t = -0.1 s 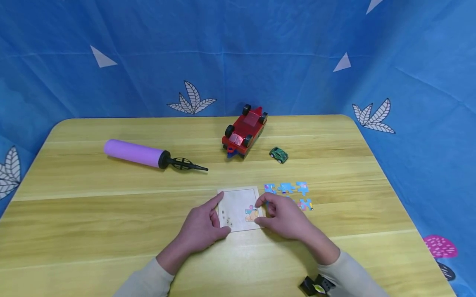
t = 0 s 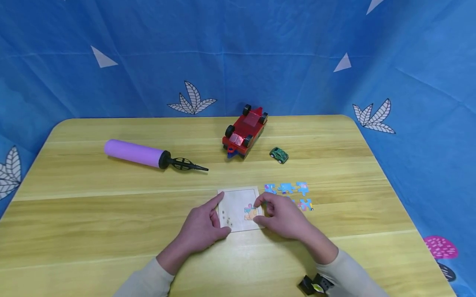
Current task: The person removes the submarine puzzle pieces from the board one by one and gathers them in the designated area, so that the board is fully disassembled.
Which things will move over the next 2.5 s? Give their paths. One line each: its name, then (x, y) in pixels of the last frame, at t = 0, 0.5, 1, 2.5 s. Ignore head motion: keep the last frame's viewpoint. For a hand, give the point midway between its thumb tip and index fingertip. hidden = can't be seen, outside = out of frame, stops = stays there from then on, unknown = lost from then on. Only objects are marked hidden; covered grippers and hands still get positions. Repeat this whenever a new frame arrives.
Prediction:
orange submarine puzzle piece: (251, 213) (249, 213) (266, 218) hidden
right hand: (256, 213) (252, 215) (269, 219) unknown

